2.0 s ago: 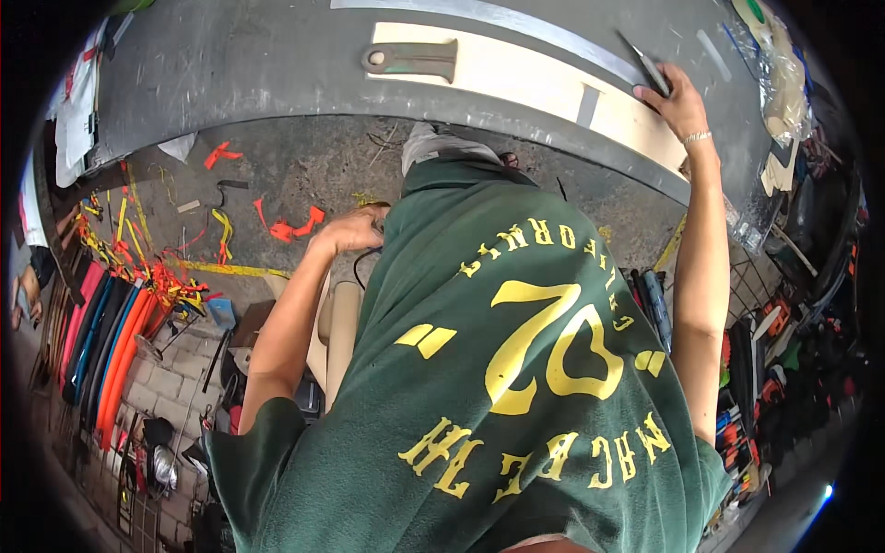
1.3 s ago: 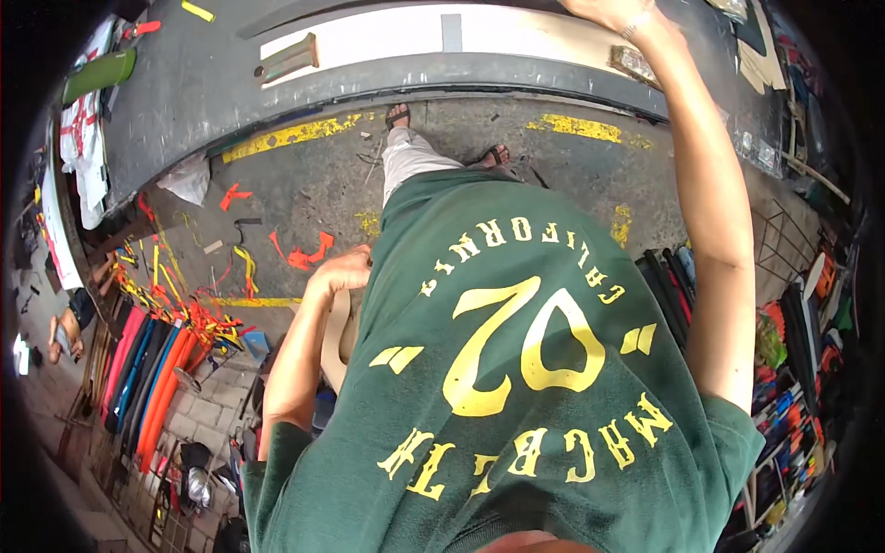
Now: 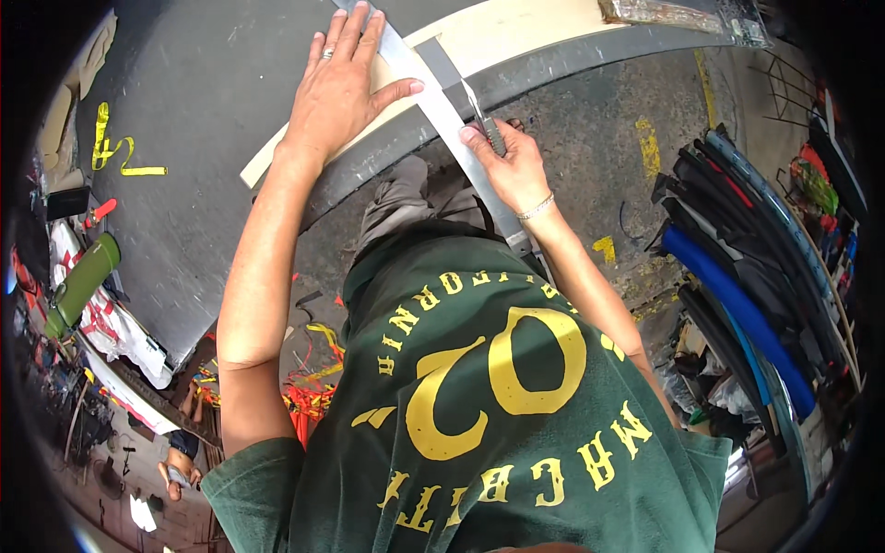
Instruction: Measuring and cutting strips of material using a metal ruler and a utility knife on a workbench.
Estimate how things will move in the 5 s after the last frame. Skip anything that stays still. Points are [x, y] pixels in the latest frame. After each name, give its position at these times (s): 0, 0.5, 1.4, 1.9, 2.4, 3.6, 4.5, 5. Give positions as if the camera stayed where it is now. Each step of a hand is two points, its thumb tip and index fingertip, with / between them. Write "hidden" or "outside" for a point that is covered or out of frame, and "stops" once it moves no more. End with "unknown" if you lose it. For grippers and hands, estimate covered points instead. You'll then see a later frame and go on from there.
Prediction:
long metal ruler: [426, 91] [421, 96] [423, 96] [422, 96] [424, 98] [421, 98] [436, 106] [448, 97]
utility knife: [488, 129] [486, 120] [489, 119] [488, 120] [493, 120] [491, 118] [501, 88] [461, 84]
right hand: [464, 134]/[470, 134] [454, 128]/[462, 135] [458, 127]/[466, 140] [458, 127]/[465, 140] [458, 127]/[466, 140] [453, 129]/[464, 137] [506, 117]/[520, 66] [484, 119]/[468, 65]

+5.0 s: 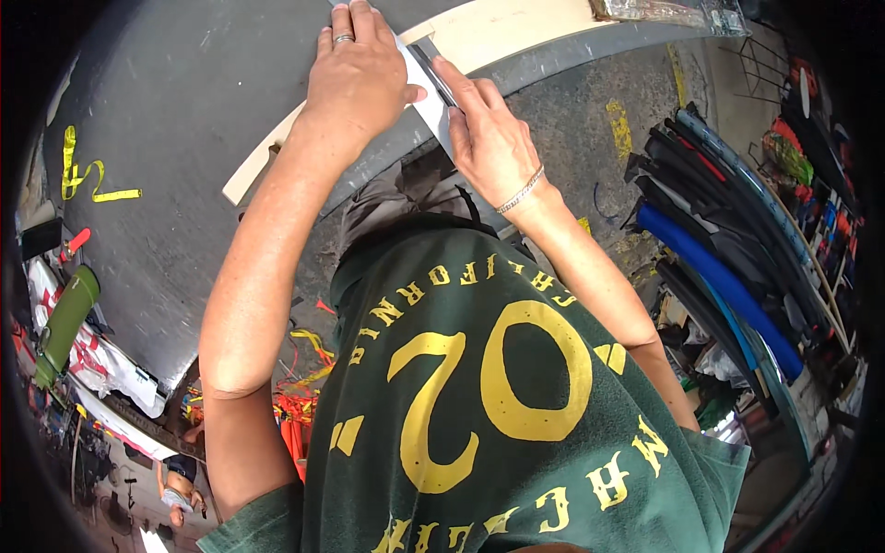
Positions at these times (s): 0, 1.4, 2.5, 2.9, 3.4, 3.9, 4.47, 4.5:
utility knife: [440, 83] [464, 129] [446, 109] [451, 105] [431, 87] stops
right hand: [464, 117]/[446, 63] [489, 164]/[474, 109] [472, 147]/[452, 95] [472, 138]/[455, 85] [452, 118]/[433, 64] [458, 118]/[435, 67] stops

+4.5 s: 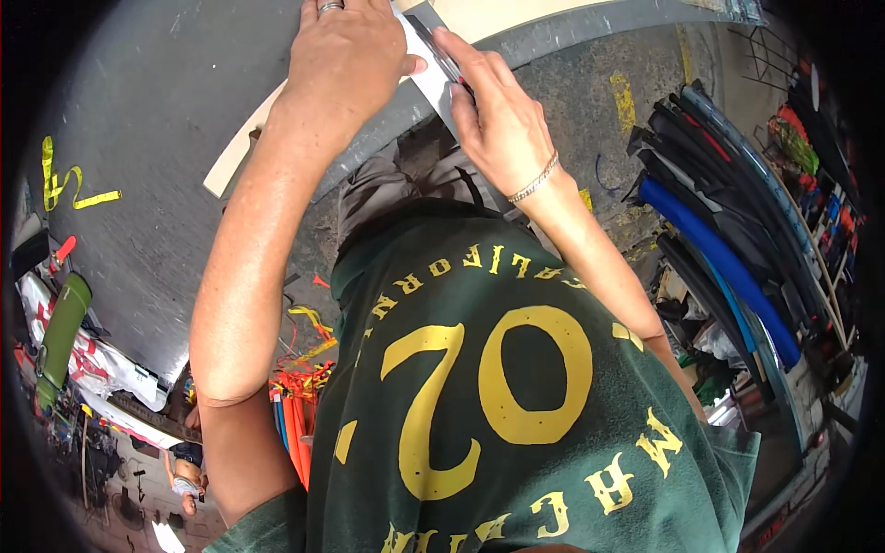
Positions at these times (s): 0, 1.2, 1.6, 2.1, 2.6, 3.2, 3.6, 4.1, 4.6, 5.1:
long metal ruler: hidden [424, 72] [423, 66] [427, 30] [441, 12] [441, 15] [440, 17] [450, 18] [461, 20] [447, 16]
utility knife: [444, 61] [441, 61] [491, 114] [527, 103] [514, 71] [520, 68] [520, 71] [521, 71] [523, 72] [490, 56]
right hand: [463, 91]/[448, 36] [469, 95]/[444, 38] [499, 139]/[497, 87] [507, 110]/[509, 107] [496, 73]/[509, 86] [485, 72]/[499, 81] [484, 73]/[502, 82] unknown

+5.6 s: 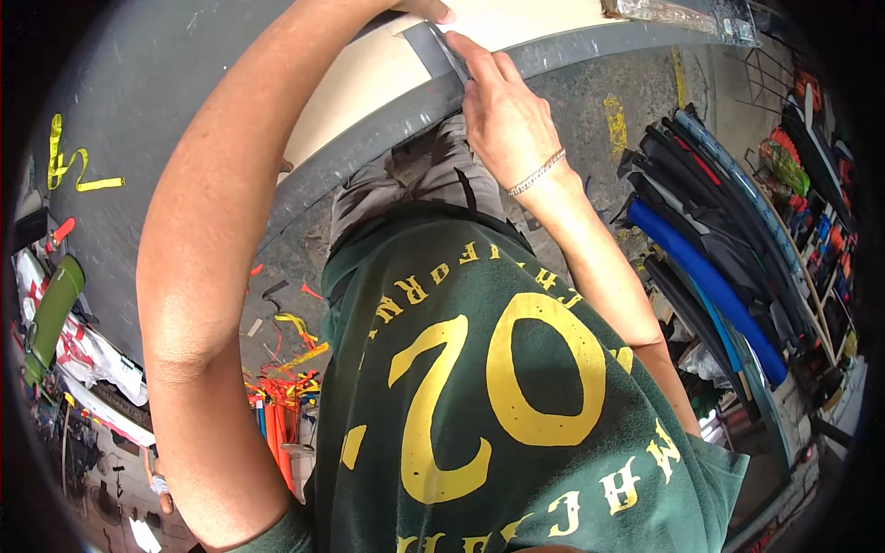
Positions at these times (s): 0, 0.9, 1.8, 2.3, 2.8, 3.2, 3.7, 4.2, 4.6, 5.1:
long metal ruler: [448, 30] [461, 49] [435, 31] [465, 62] [458, 40] [460, 48] [464, 58] [451, 33] [450, 36] [459, 38]
utility knife: [477, 83] [473, 94] [440, 64] [489, 125] [461, 61] [445, 61] [485, 115] [456, 63] [452, 60] [463, 69]
left hand: [430, 22]/outside outside [411, 1]/outside [438, 9]/outside [422, 8]/outside outside [437, 11]/outside [429, 11]/outside [426, 13]/outside [422, 4]/outside

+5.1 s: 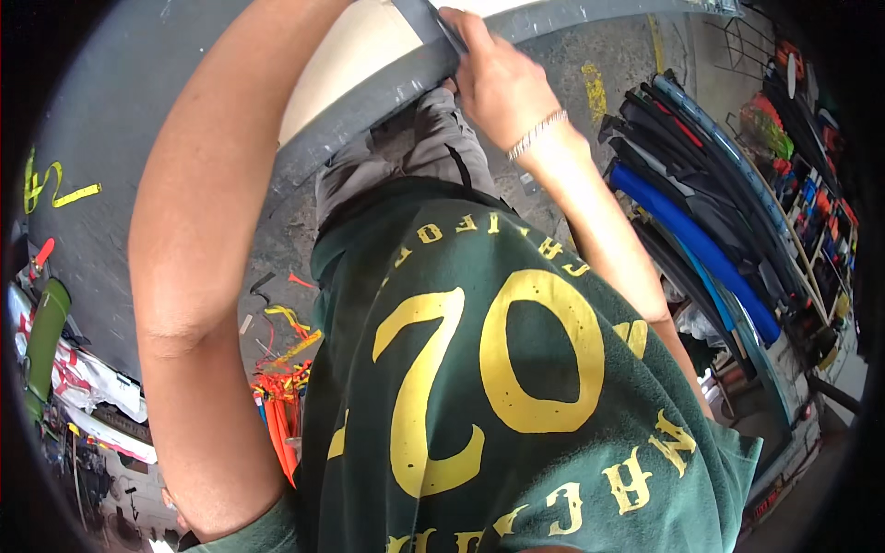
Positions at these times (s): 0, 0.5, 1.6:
long metal ruler: [442, 7] [440, 9] [204, 142]
utility knife: [451, 36] [498, 86] [354, 9]
left hand: outside outside [253, 146]/[211, 177]
right hand: [468, 69]/[450, 19] [482, 111]/[517, 68] [376, 5]/outside

